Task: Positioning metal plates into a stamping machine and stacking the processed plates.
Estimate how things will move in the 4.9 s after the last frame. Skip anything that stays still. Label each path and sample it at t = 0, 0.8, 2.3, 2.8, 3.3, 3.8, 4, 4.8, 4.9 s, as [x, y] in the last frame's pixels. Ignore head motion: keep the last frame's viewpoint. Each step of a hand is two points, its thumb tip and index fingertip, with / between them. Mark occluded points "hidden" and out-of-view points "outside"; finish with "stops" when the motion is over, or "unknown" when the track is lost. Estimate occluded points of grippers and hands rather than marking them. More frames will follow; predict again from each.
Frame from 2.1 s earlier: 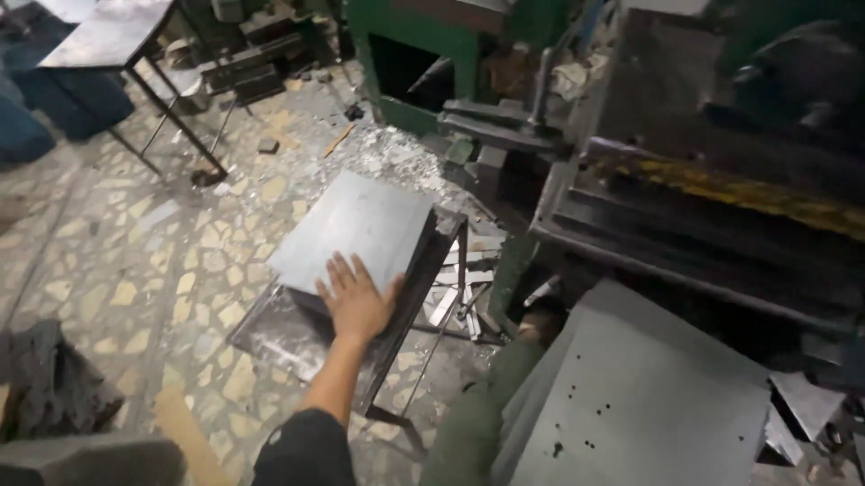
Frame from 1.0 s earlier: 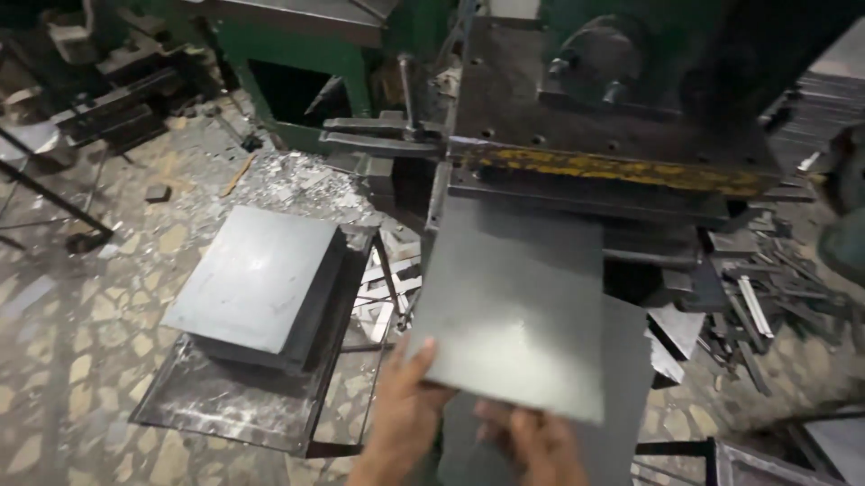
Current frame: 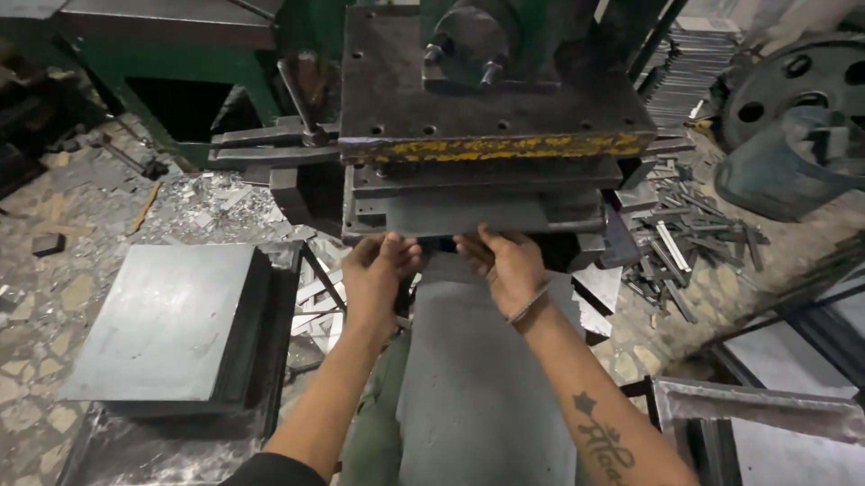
grey metal plate: [466, 215] [468, 213] [463, 398] stops
grey metal plate: [165, 321] [165, 321] [163, 348] [124, 372] [338, 328] [439, 232] [443, 215] [473, 218] [475, 218]
left hand: [391, 234]/[399, 235] [178, 286]/[165, 292] [91, 455]/[100, 449] [20, 479]/[29, 474] [246, 425]/[254, 409] [371, 268]/[378, 263] [365, 243]/[377, 243] [389, 237]/[404, 245] [387, 245]/[402, 255]

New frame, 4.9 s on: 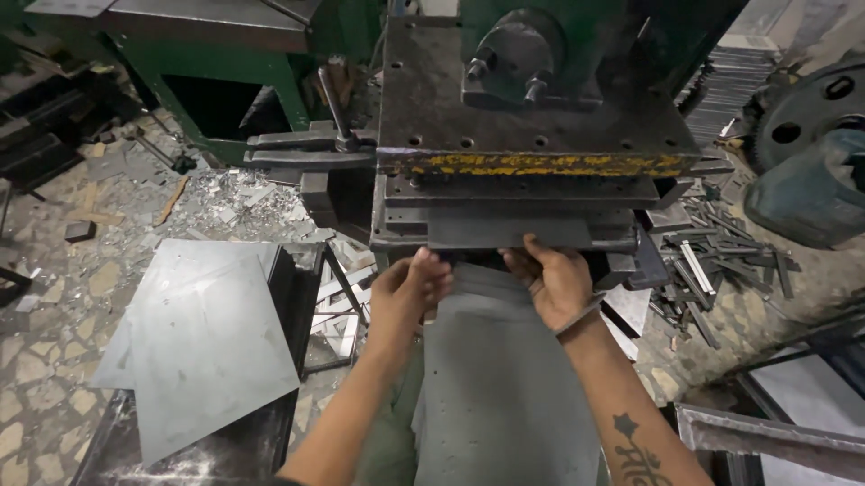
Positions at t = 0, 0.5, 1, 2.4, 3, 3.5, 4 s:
grey metal plate: [508, 231] [512, 234] [512, 281] [513, 416] stops
grey metal plate: [211, 351] [211, 351] [206, 350] [494, 235] [509, 236] [525, 238] [528, 238]
left hand: [421, 253]/[433, 263] [220, 348]/[223, 339] [131, 436]/[144, 437] [423, 232]/[428, 244] [428, 247]/[438, 253] [442, 247]/[453, 253] [444, 242]/[454, 251]
right hand: [526, 236]/[530, 244] [536, 240]/[529, 242] [541, 354]/[517, 363] [521, 236]/[529, 243] [535, 237]/[539, 246] [546, 237]/[553, 245] [546, 234]/[551, 243]

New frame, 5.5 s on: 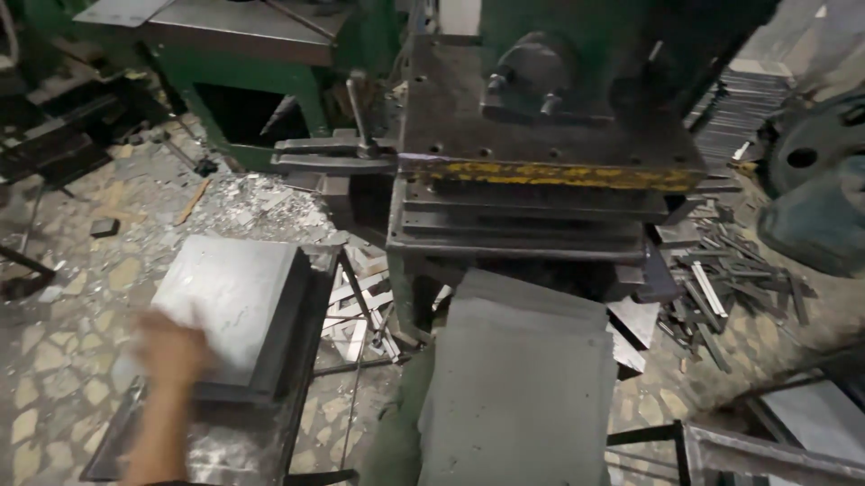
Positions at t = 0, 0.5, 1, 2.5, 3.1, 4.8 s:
grey metal plate: [216, 308] [205, 299] [395, 337] [540, 238] [548, 241] [558, 407]
grey metal plate: hidden [202, 312] [202, 312] [202, 312] [202, 312] [357, 346]
left hand: [199, 332]/[184, 317] [264, 317]/[244, 309] [335, 363]/[332, 378] [455, 247]/[464, 251] [452, 249]/[465, 267] [274, 455]/[279, 422]

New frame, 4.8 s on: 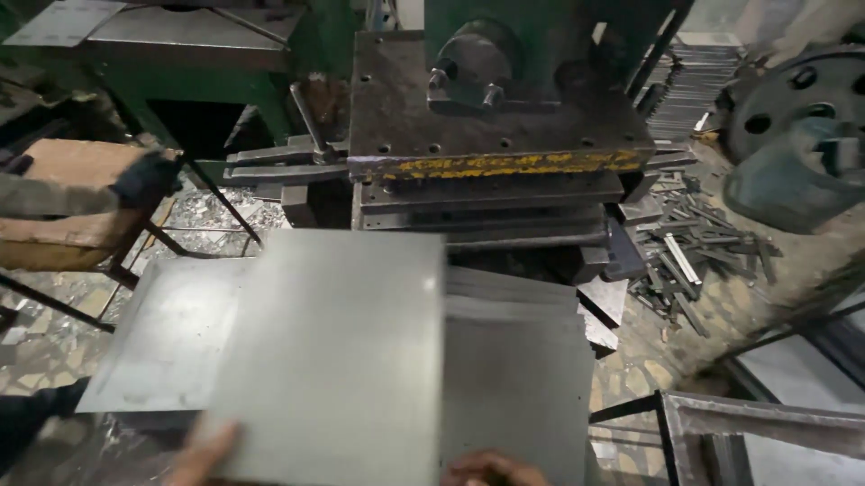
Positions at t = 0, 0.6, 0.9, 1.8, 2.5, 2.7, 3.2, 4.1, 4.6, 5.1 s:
grey metal plate: [331, 358] [476, 239] [473, 228] [483, 236] [483, 245] [491, 309] [495, 400] stops
grey metal plate: [169, 333] [169, 333] [169, 333] [169, 333] [190, 374] [232, 369] [406, 348] [473, 227] [486, 226] [486, 231]
left hand: [250, 481]/[254, 447] [402, 266]/[402, 260] [399, 246]/[400, 245] [391, 258]/[394, 263] [252, 430]/[227, 397] unknown
right hand: [479, 478]/[469, 466] [493, 255]/[495, 266] [487, 233]/[494, 237] [495, 235]/[502, 244] [505, 264]/[493, 271] [517, 400]/[498, 421] [504, 433]/[488, 431] [495, 230]/[500, 239] [504, 231]/[510, 238] [504, 231]/[508, 237]

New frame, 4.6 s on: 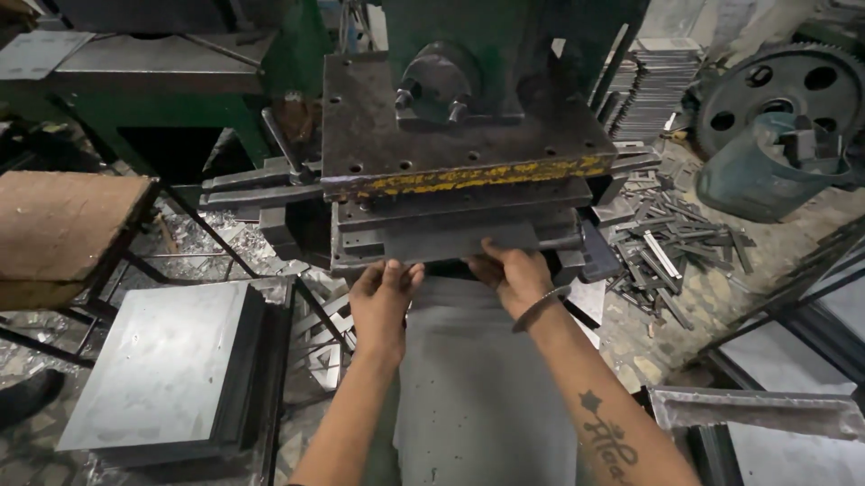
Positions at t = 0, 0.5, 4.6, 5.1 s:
grey metal plate: [461, 240] [461, 245] [486, 422] [486, 422]
grey metal plate: [157, 364] [157, 364] [352, 349] [455, 253]
left hand: [389, 263]/[399, 263] [391, 262]/[401, 264] [279, 444]/[296, 421] [382, 287]/[389, 284]
right hand: [484, 242]/[491, 248] [484, 242]/[489, 248] outside/[434, 462] [488, 274]/[481, 280]

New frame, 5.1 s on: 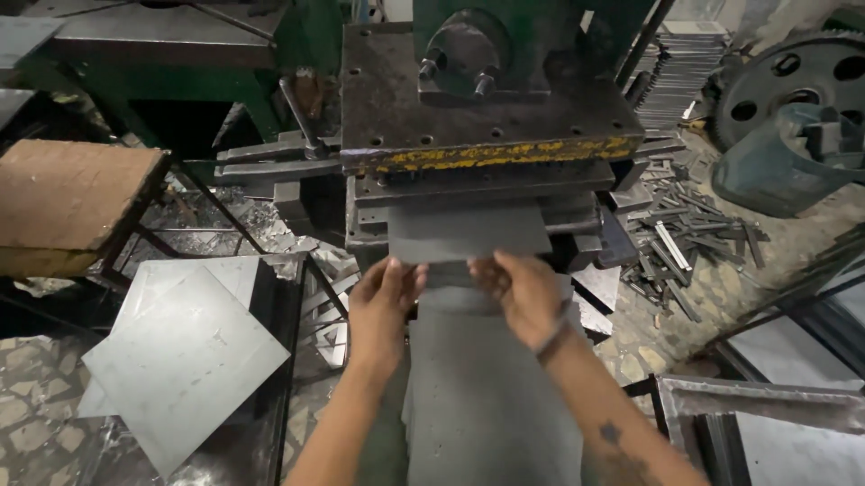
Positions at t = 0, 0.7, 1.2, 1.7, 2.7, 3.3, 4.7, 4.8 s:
grey metal plate: [468, 231] [475, 221] [479, 223] [474, 225] [498, 412] hidden hidden hidden
stack of grey metal plates: hidden hidden hidden hidden hidden [504, 411] [534, 439] [542, 431]
left hand: [393, 263]/[400, 260] [404, 243]/[412, 242] [406, 242]/[421, 249] [369, 376]/[379, 372] [406, 349]/[406, 340] [444, 340]/[429, 322] [471, 388]/[459, 380] [476, 381]/[458, 371]
right hand: [499, 254]/[492, 260] [504, 229]/[504, 234] [507, 229]/[511, 235] [507, 234]/[504, 231] unknown

